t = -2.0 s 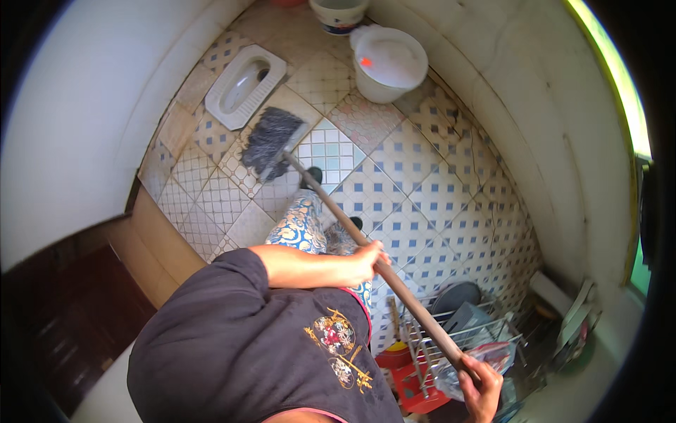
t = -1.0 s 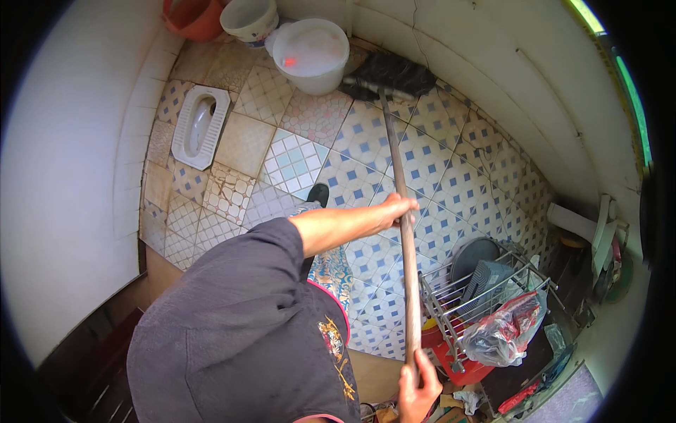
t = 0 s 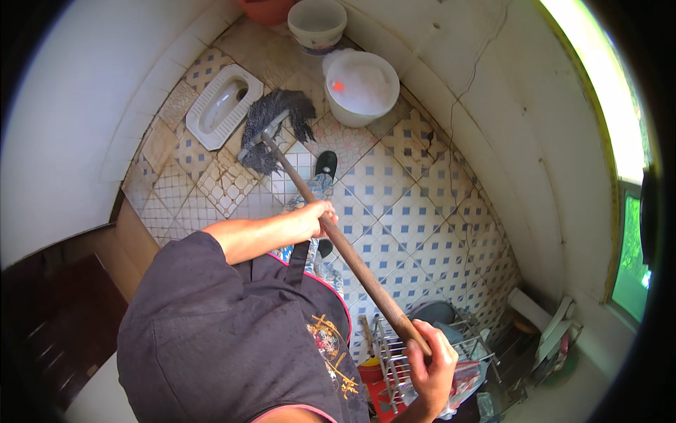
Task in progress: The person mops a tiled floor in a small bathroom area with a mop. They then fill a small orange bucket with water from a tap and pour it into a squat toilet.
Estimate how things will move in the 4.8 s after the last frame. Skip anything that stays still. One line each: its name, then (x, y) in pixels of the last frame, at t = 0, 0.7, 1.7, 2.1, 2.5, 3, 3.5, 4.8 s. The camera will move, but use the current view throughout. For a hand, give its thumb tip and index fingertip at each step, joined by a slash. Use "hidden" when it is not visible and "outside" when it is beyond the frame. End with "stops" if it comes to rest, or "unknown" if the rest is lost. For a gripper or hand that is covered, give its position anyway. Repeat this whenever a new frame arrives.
wooden-handled string mop: (306, 192) (273, 91) (260, 82) (269, 88) (272, 85) (271, 91) (284, 92) (264, 105)
left hand: (332, 210)/(328, 209) (313, 137)/(310, 140) (312, 125)/(311, 130) (311, 133)/(310, 138) (310, 130)/(307, 134) (312, 134)/(309, 140) (318, 132)/(317, 142) (324, 122)/(326, 130)
right hand: (415, 346)/(422, 328) (524, 107)/(499, 52) (472, 9)/outside (483, 70)/(484, 41) (489, 77)/(475, 38) (489, 85)/(487, 53) (534, 167)/(525, 157) unknown

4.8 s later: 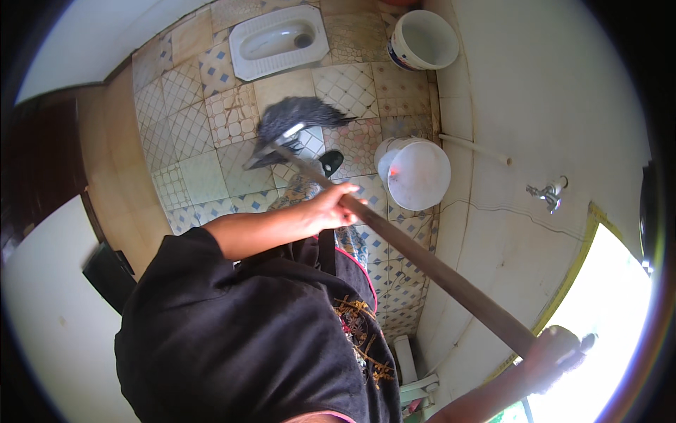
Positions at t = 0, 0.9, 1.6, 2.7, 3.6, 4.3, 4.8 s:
wooden-handled string mop: (320, 180) (299, 241) (287, 225) (151, 263) (169, 252) (186, 188) (160, 143)
left hand: (355, 188)/(351, 191) (337, 222)/(340, 228) (329, 215)/(328, 219) (184, 241)/(190, 244) (203, 227)/(208, 228) (236, 175)/(236, 180) (207, 131)/(208, 137)
right hand: (584, 363)/(584, 359) (448, 348)/(455, 332) (403, 359)/(413, 342) (185, 336)/(184, 322) (200, 309)/(203, 283) (243, 334)/(246, 317) (193, 260)/(194, 234)

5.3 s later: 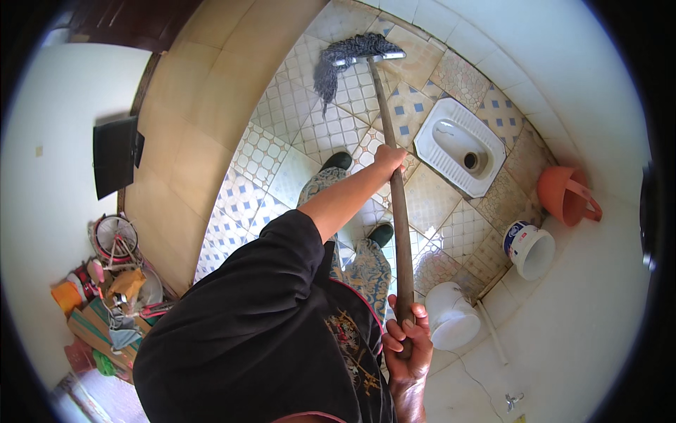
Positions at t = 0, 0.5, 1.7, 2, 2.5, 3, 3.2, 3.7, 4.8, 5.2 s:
wooden-handled string mop: (389, 132) (355, 60) (355, 294) (405, 281) (294, 258) (337, 208) (353, 177) (271, 212) (239, 52) (217, 121)
left hand: (402, 153)/(399, 158) (361, 81)/(355, 84) (328, 306)/(324, 306) (384, 283)/(380, 279) (275, 285)/(268, 283) (328, 226)/(323, 227) (347, 194)/(341, 195) (267, 247)/(264, 247) (261, 74)/(259, 79) (229, 157)/(226, 158)
right hand: (407, 327)/(419, 304) (317, 192)/(331, 176) (230, 363)/(242, 351) (275, 335)/(288, 323) (204, 367)/(216, 356) (236, 330)/(255, 319) (242, 302)/(264, 292) (201, 346)/(218, 338) (183, 147)/(206, 141) (168, 246)/(184, 238)

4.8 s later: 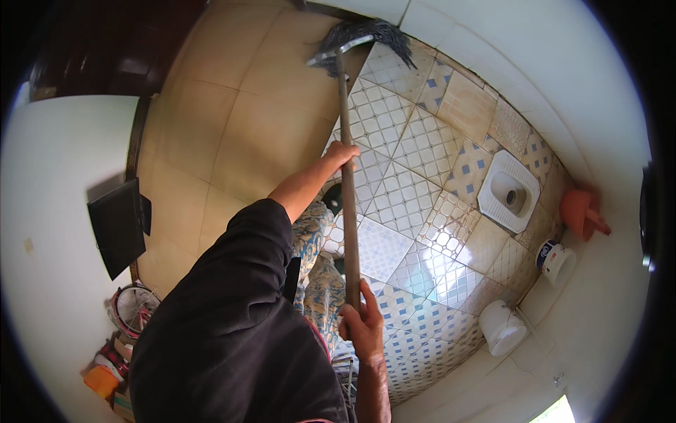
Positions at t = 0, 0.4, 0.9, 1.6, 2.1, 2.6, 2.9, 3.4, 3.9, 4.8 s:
wooden-handled string mop: (345, 132) (308, 219) (287, 175) (236, 120) (194, 169) (180, 67) (172, 62) (172, 159) (142, 147) (169, 216)
left hand: (357, 154)/(351, 159) (324, 256)/(316, 253) (293, 214)/(287, 215) (246, 159)/(245, 153) (183, 220)/(181, 219) (195, 87)/(192, 91) (192, 77)/(190, 81) (190, 195)/(188, 200) (159, 164)/(160, 169) (193, 242)/(194, 246)
right hand: (347, 309)/(361, 285) (322, 388)/(331, 372) (255, 342)/(269, 330) (163, 254)/(184, 248) (131, 300)/(147, 297) (128, 166)/(147, 158) (136, 142)/(151, 131) (159, 292)/(170, 278) (119, 238)/(131, 226) (169, 340)/(175, 331)

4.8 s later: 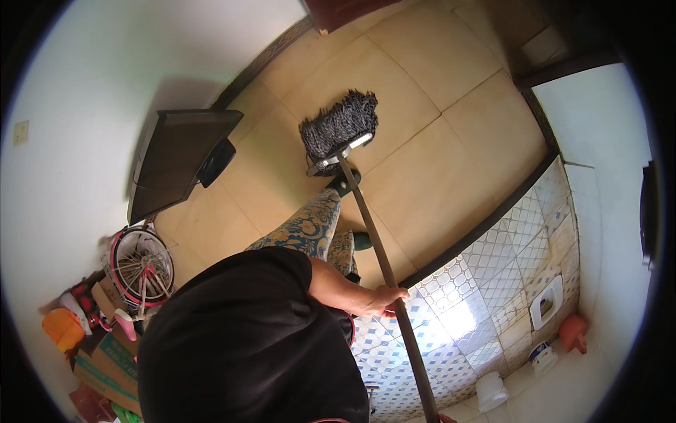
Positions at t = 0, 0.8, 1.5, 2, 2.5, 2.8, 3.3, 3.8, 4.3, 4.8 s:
wooden-handled string mop: (378, 245) (263, 170) (388, 309) (434, 260) (335, 328) (301, 358) (286, 315) (242, 292) (285, 360) (225, 324)
left hand: (409, 295)/(403, 299) (289, 175)/(290, 179) (375, 355)/(372, 353) (423, 271)/(420, 270) (324, 355)/(317, 354) (293, 395)/(289, 393) (300, 342)/(296, 341) (263, 289)/(262, 288) (301, 391)/(299, 390) (253, 328)/(253, 329)
right hand: outside/(442, 416) (325, 300)/(328, 278) outside (331, 369)/(352, 358) (270, 415)/(278, 413) outside outside/(278, 419) (255, 385)/(263, 378) outside (272, 420)/(278, 417)

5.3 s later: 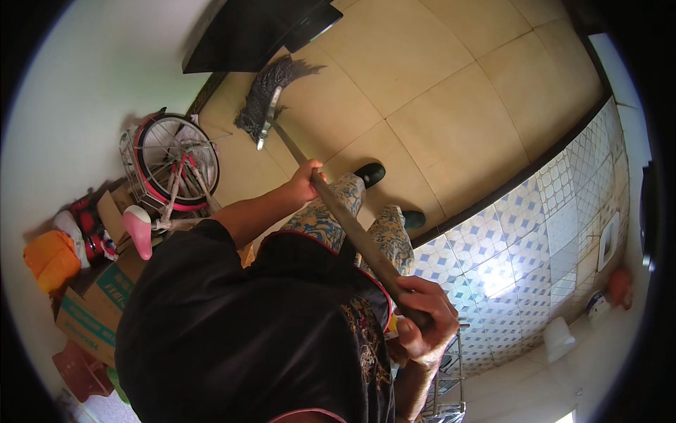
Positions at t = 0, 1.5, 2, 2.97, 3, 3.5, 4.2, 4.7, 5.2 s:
wooden-handled string mop: (299, 157) (423, 256) (473, 281) (641, 247) (642, 250) (635, 273) (607, 313) (604, 333) (604, 338)
left hand: (321, 165)/(318, 169) (431, 252)/(429, 255) (412, 240)/(415, 246) (607, 247)/(605, 245) (609, 249)/(607, 247) (614, 285)/(611, 284) (582, 308)/(582, 307) (581, 341)/(581, 339) (584, 339)/(583, 338)
right hand: (398, 320)/(408, 299) (576, 386)/(578, 376) (563, 330)/(569, 318) unknown

